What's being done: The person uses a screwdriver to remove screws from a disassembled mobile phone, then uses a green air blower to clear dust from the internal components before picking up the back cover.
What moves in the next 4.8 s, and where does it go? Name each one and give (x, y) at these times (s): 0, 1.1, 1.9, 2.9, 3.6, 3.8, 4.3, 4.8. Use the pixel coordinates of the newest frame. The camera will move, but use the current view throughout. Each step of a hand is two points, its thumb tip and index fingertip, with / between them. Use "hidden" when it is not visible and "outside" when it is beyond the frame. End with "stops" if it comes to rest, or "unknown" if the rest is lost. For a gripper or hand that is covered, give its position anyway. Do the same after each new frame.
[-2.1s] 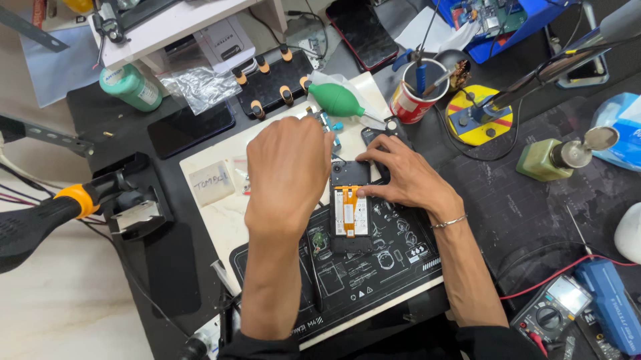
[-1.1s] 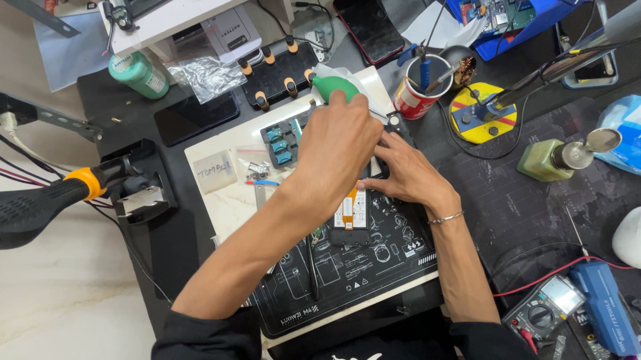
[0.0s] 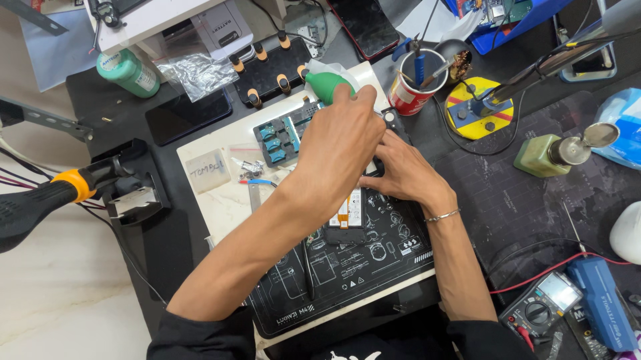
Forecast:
left hand: (356, 137)/(356, 127) (341, 133)/(334, 127) (343, 136)/(338, 126) (339, 135)/(337, 125) (354, 136)/(350, 129) (350, 137)/(346, 128) (348, 142)/(346, 133) (321, 117)/(311, 114)

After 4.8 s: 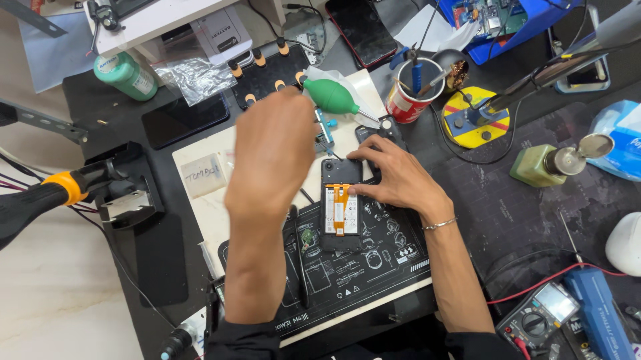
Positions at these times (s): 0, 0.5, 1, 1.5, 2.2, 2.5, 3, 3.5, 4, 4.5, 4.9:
dark blue precision screwdriver: (319, 143) (275, 129) (270, 123) (313, 122) (313, 120) (312, 120) (314, 121) (316, 120) (331, 118) (329, 129) (331, 129)
left hand: (315, 126)/(305, 124) (286, 121)/(269, 121) (297, 122)/(282, 118) (320, 112)/(310, 113) (321, 107)/(310, 114) (320, 106)/(309, 110) (324, 109)/(312, 115) (326, 108)/(310, 113) (348, 110)/(329, 109) (331, 110)/(338, 87) (324, 111)/(334, 88)
right hand: (351, 194)/(350, 157) (355, 186)/(353, 152) stops

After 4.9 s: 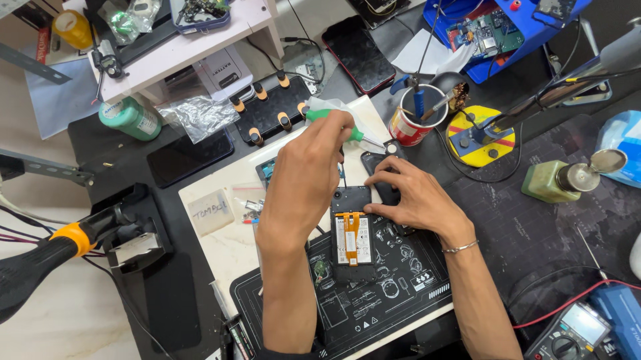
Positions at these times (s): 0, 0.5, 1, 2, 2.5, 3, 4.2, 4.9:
dark blue precision screwdriver: (343, 162) (343, 154) hidden hidden hidden hidden (352, 158) (337, 175)
left hand: (335, 144)/(345, 123) (363, 137)/(341, 140) (363, 135)/(343, 143) (368, 148)/(344, 152) (358, 143)/(338, 146) (371, 143)/(348, 148) (360, 154)/(343, 156) (340, 166)/(333, 163)

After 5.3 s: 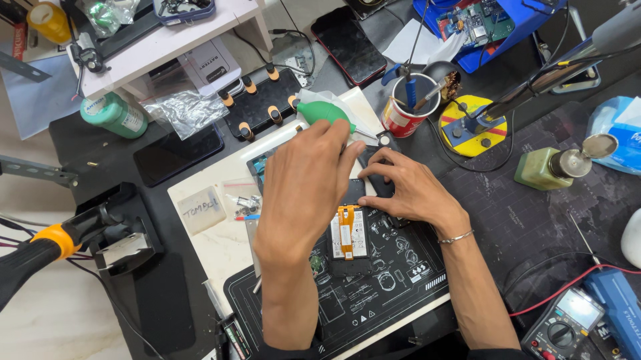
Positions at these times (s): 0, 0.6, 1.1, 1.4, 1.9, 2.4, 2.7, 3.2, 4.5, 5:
dark blue precision screwdriver: (345, 152) (340, 157) (338, 158) (336, 159) (334, 160) (333, 162) (332, 164) (328, 159) (320, 162) (313, 165)
left hand: (362, 141)/(341, 146) (358, 155)/(332, 155) (359, 138)/(335, 145) (354, 133)/(331, 144) (359, 158)/(328, 159) (356, 143)/(334, 142) (347, 156)/(330, 145) (358, 145)/(326, 144) (337, 156)/(317, 154) (329, 156)/(308, 160)

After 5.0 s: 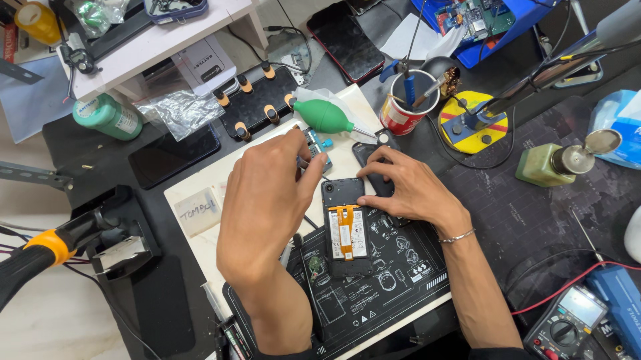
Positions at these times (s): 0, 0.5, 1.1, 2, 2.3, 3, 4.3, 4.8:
dark blue precision screwdriver: (307, 167) (299, 164) (306, 162) (296, 156) (298, 162) (299, 164) (294, 163) (292, 162)
left hand: (324, 158)/(302, 162) (313, 153)/(293, 158) (320, 154)/(307, 147) (303, 143)/(290, 144) (292, 147)/(286, 124) (298, 151)/(289, 121) (295, 148)/(279, 128) (303, 147)/(279, 116)

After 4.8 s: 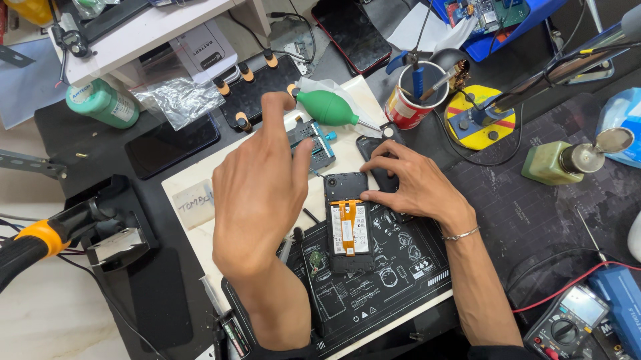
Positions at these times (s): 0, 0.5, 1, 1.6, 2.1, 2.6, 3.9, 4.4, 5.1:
dark blue precision screwdriver: (295, 155) (304, 156) (304, 155) (305, 156) (294, 149) (308, 158) (274, 157) (308, 143) (384, 164)
left hand: (307, 140)/(283, 106) (301, 146)/(293, 103) (300, 145)/(295, 101) (298, 146)/(296, 108) (303, 132)/(284, 110) (306, 146)/(307, 102) (286, 141)/(274, 123) (316, 136)/(297, 133) (397, 147)/(379, 148)
right hand: (362, 199)/(364, 169) (363, 198)/(365, 169) (363, 197)/(365, 169) (364, 198)/(365, 170) (364, 199)/(365, 170) (364, 199)/(365, 170) (363, 199)/(364, 169) (397, 175)/(386, 165) (414, 187)/(404, 178)

